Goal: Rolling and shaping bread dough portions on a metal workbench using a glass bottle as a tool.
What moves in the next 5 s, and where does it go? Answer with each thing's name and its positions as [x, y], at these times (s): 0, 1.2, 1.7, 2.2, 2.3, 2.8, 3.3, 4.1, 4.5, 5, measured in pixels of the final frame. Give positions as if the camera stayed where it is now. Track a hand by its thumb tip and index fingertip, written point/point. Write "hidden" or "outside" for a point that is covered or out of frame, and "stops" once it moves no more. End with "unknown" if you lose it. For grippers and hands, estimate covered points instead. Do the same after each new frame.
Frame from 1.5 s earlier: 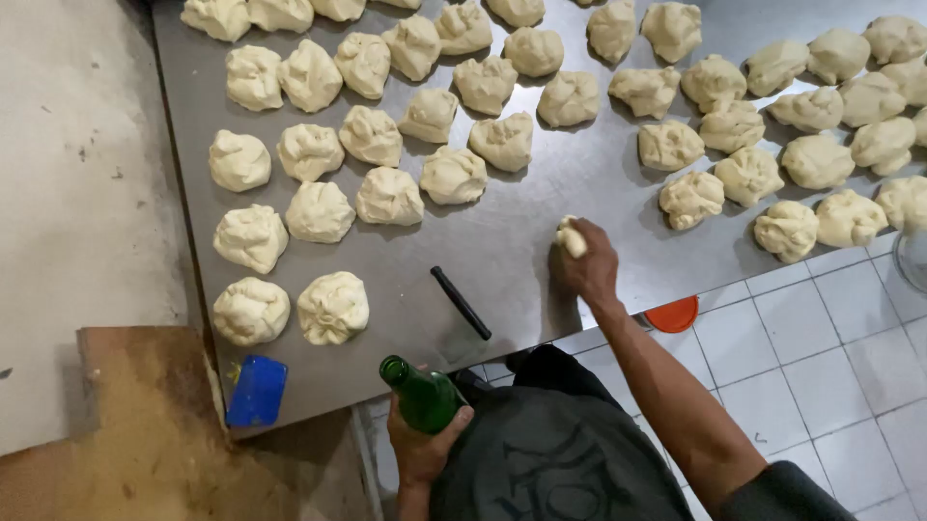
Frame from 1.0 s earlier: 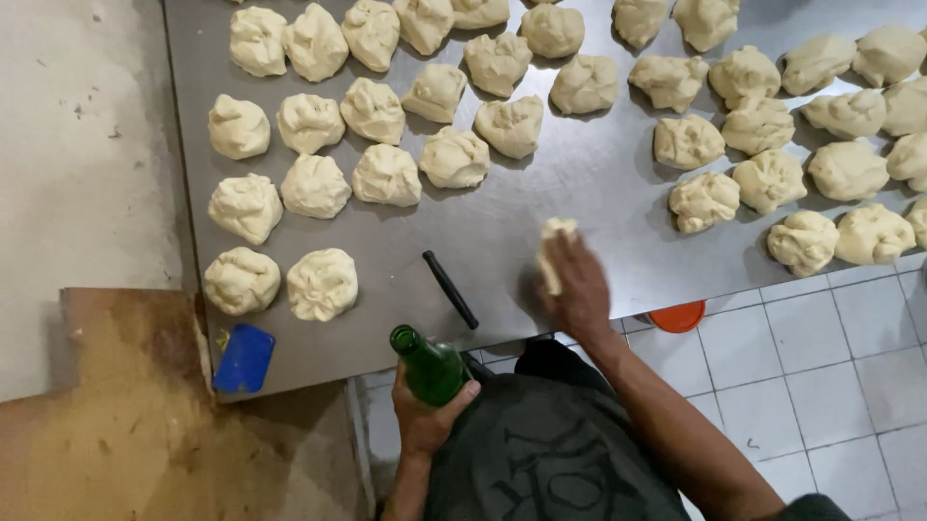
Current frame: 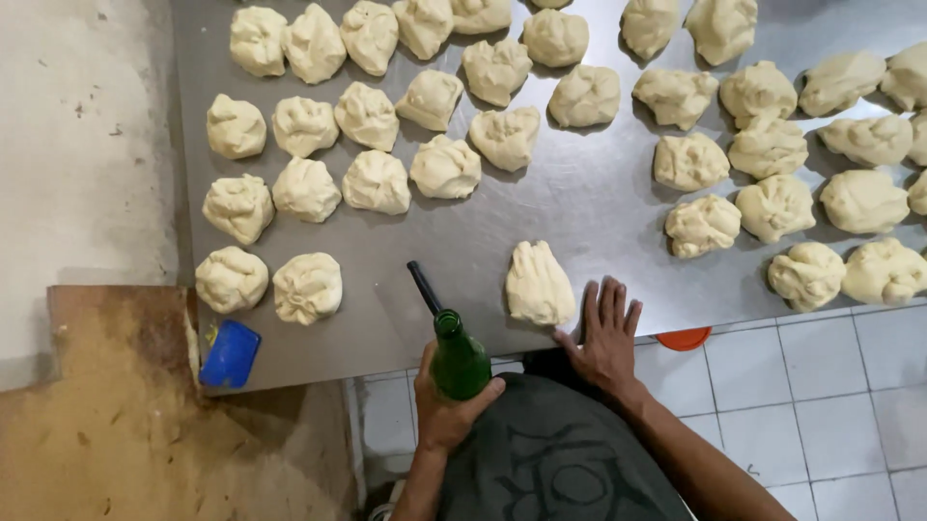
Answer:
green glass bottle: [458, 360] [449, 360] [568, 290] [568, 248] [568, 221] [565, 198] [553, 182] [585, 361] [560, 200] [550, 166]
pale dough portion: [539, 284] [551, 278] [530, 275] [546, 281] [547, 265] [545, 253] [536, 247] [534, 282] [541, 271] [536, 253]
left hand: [502, 382]/[465, 341] [488, 387]/[450, 341] [557, 300]/[557, 267] [545, 240]/[538, 202] [547, 199]/[533, 153] [547, 191]/[521, 152] [527, 127]/[486, 89] [563, 375]/[546, 339] [535, 187]/[512, 150] [513, 113]/[488, 83]
right hand: [558, 324]/[598, 282] [534, 307]/[532, 275] [567, 295]/[568, 270] [566, 236]/[566, 232] [563, 205]/[570, 208] [555, 211]/[552, 188] [542, 170]/[546, 174] [582, 393]/[568, 336] [547, 224]/[547, 186] [527, 146]/[542, 153]

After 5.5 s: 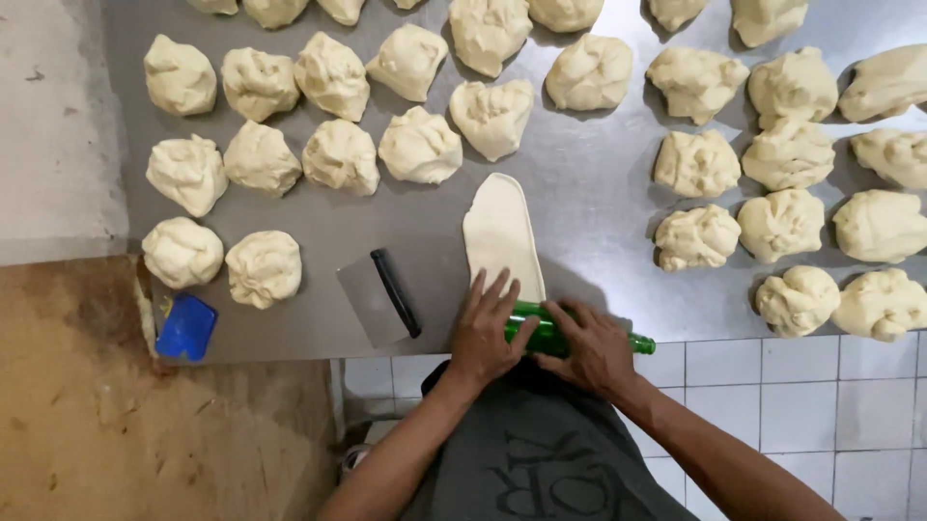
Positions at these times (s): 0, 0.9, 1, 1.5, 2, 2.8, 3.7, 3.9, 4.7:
green glass bottle: [553, 331] [522, 152] [526, 146] [533, 184] [432, 361] [557, 351] [644, 198] [642, 166] [644, 301]
pale dough portion: [697, 237] [697, 237] [697, 237] [706, 227] [695, 291] [596, 314] [623, 273] [620, 251] [598, 237]
left hand: [534, 318]/[517, 282] [508, 200]/[501, 131] [499, 195]/[500, 127] [545, 243]/[506, 193] [461, 387]/[433, 357] [549, 387]/[508, 328] [619, 196]/[603, 178] [616, 183]/[606, 153] [618, 300]/[598, 266]
right hand: [541, 348]/[549, 294] [507, 126]/[519, 115] [502, 133]/[513, 122] [659, 248]/[718, 216] [769, 293]/[686, 247] [611, 307]/[626, 271] [638, 199]/[639, 181] [627, 196]/[628, 165] [630, 327]/[634, 285]

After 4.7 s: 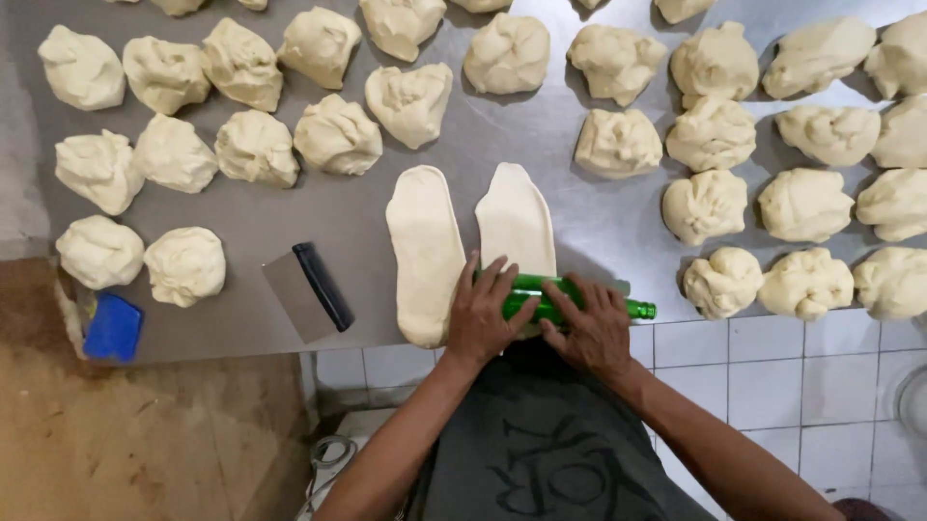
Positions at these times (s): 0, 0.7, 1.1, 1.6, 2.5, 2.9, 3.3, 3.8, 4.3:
green glass bottle: [547, 301] [555, 228] [567, 158] [527, 169] [284, 231] stops
pale dough portion: [516, 239] [531, 271] [532, 257] [544, 268] [512, 258] [512, 251] [508, 241] [513, 230] [510, 229]
left hand: [533, 300]/[514, 267] [530, 226]/[521, 193] [550, 196]/[544, 142] [519, 226]/[493, 162] [514, 358]/[506, 316] [516, 332]/[522, 309] [531, 299]/[512, 283] [533, 282]/[521, 259] [521, 280]/[502, 244]
right hand: [548, 326]/[549, 285] [551, 228]/[551, 198] [572, 123]/[576, 136] [618, 232]/[627, 215] [534, 339]/[526, 322] [534, 325]/[533, 304] [524, 287]/[526, 284] [527, 271]/[525, 264] [533, 269]/[532, 240]

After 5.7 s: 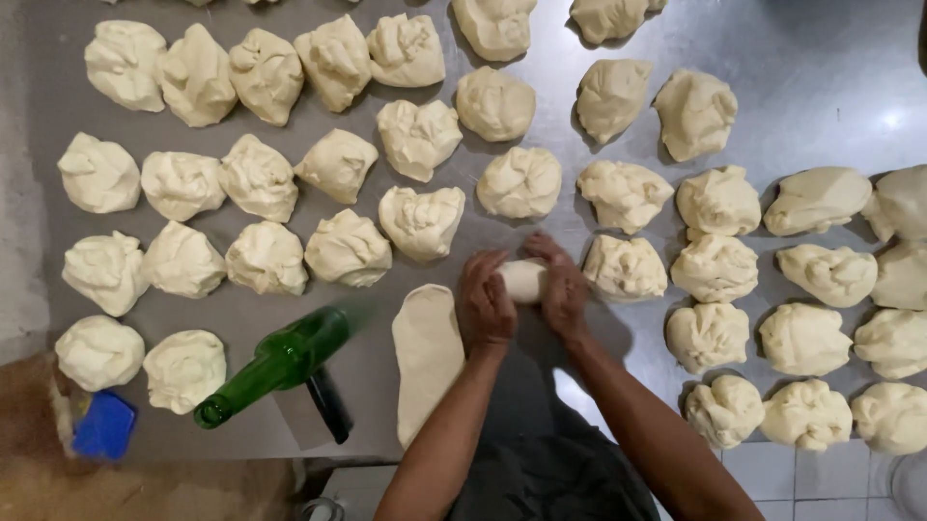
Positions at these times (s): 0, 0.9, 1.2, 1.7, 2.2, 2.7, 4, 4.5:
pale dough portion: [429, 362] [429, 362] [429, 362] [429, 362] [434, 363] [442, 352] [430, 349] [438, 325]
pale dough portion: [521, 281] [515, 302] [667, 75] outside outside stops
left hand: [496, 272]/[503, 254] [496, 323]/[474, 279] [518, 306]/[490, 275] [534, 298]/[506, 277] [455, 391]/[449, 362] [433, 424]/[425, 412] [441, 430]/[428, 385] [398, 316]/[408, 299]
right hand: [559, 258]/[532, 248] [509, 301]/[503, 273] [665, 71]/[691, 30] outside [480, 389]/[482, 352] [461, 427]/[448, 406] [451, 413]/[459, 381] [484, 302]/[471, 289]

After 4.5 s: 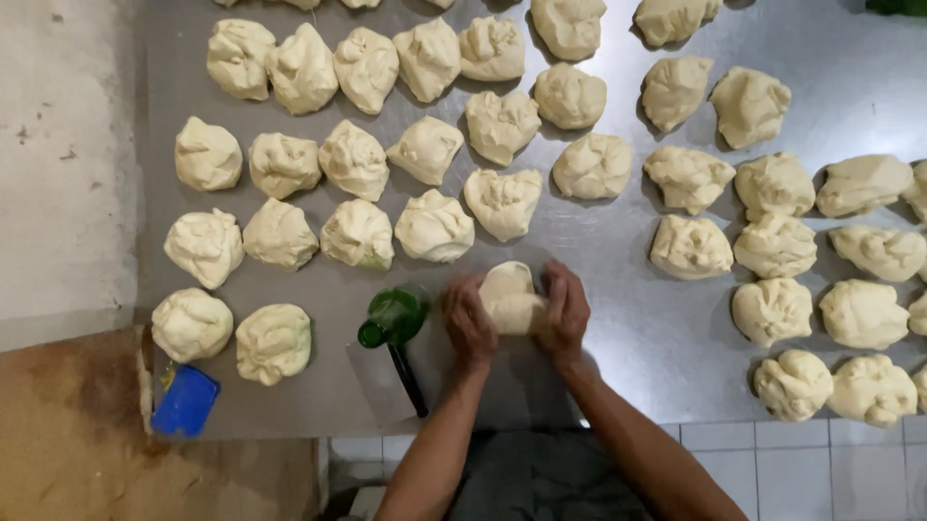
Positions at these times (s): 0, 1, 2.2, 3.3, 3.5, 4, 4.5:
green glass bottle: [394, 316] [394, 316] [394, 316] [364, 342] [370, 338] [416, 409] [479, 416]
pale dough portion: [513, 302] [492, 277] outside outside outside hidden hidden
pale dough portion: [691, 246] [691, 246] [691, 246] [681, 266] [669, 260] [568, 429] [500, 411]
left hand: [477, 291]/[482, 277] [482, 271]/[481, 255] [489, 330]/[460, 316] [406, 310]/[327, 335] [409, 320]/[345, 318] [452, 393]/[399, 370] [465, 423]/[435, 378]
right hand: [557, 280]/[542, 269] [513, 258]/[509, 249] outside [674, 302]/[675, 248] [676, 291]/[665, 250] [588, 411]/[571, 374] [506, 417]/[523, 377]

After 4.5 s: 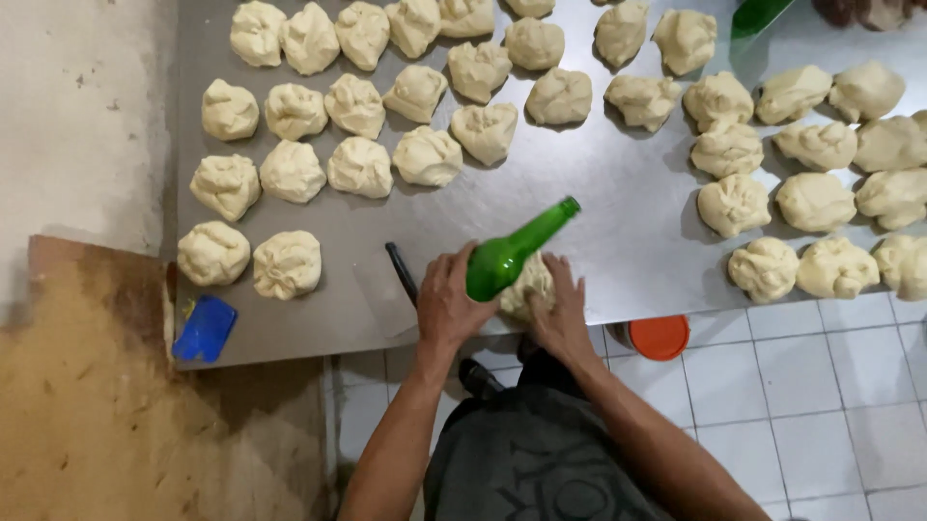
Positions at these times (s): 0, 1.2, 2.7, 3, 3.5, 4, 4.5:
green glass bottle: [511, 255] [556, 196] [558, 224] [559, 159] [570, 162] [505, 231] [459, 354]
pale dough portion: [527, 289] [546, 262] [533, 249] [536, 248] [529, 241] stops
pale dough portion: [643, 98] [643, 98] [643, 98] [643, 98] [645, 104] [655, 125] [644, 242]
left hand: [497, 289]/[468, 242] [544, 198]/[521, 161] [546, 236]/[534, 205] [556, 172]/[547, 108] [550, 184]/[549, 130] [552, 247]/[505, 214] [500, 377]/[465, 348]
right hand: [533, 296]/[545, 259] [557, 219]/[551, 186] [561, 253]/[563, 211] [556, 125]/[561, 125] [659, 87]/[677, 56] [671, 93]/[658, 92] [654, 233]/[664, 207]

